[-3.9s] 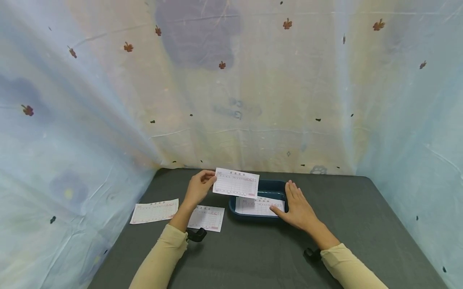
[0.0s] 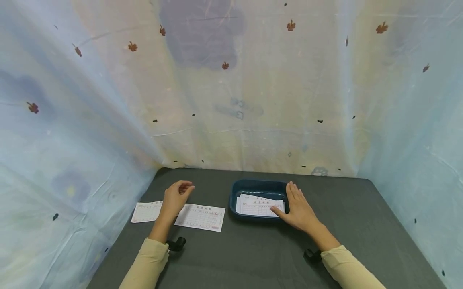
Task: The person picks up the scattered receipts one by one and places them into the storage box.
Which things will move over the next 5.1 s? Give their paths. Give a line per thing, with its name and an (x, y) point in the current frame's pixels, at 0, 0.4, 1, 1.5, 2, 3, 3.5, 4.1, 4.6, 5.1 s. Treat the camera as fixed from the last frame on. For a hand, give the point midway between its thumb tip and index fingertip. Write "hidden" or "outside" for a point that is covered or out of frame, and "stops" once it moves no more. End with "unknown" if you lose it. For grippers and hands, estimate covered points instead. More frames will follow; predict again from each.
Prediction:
cream receipt with red print: (153, 211) (153, 211) (153, 211) (153, 211) (157, 210) (158, 209) (158, 209) (161, 205) (166, 192) (172, 182)
left hand: (189, 186) (171, 188) (147, 194) (140, 200) (140, 203) (143, 205) (140, 205) (138, 198) (142, 186) (148, 179)

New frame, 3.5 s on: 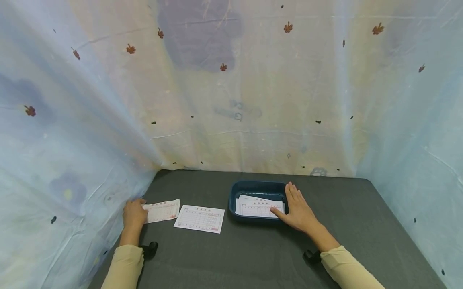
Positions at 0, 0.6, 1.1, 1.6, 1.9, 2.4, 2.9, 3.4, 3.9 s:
cream receipt with red print: (157, 211) (161, 206) (165, 193) (172, 184) (178, 182) (191, 179) (209, 182) (226, 185) (241, 189)
left hand: (139, 207) (138, 200) (141, 188) (147, 180) (153, 178) (167, 175) (186, 175) (205, 177) (221, 180)

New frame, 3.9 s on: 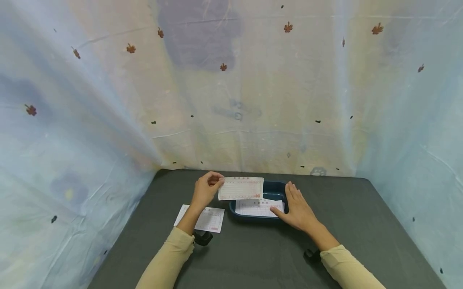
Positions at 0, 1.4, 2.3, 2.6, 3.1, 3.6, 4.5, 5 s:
cream receipt with red print: (241, 189) (257, 200) (256, 201) (257, 207) stops
left hand: (221, 180) (243, 189) (241, 189) (235, 188) (219, 191) (208, 195) (186, 203) (181, 212)

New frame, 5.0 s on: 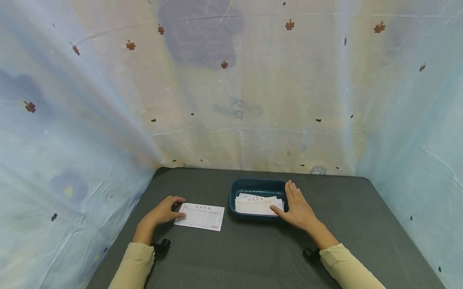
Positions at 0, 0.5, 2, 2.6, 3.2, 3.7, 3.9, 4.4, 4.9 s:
white printed receipt: (200, 217) (200, 216) (203, 211) (204, 208) (205, 195) (205, 184) (206, 183) (212, 179) (225, 182)
left hand: (181, 210) (182, 212) (180, 206) (182, 199) (180, 189) (179, 182) (179, 180) (185, 176) (201, 178)

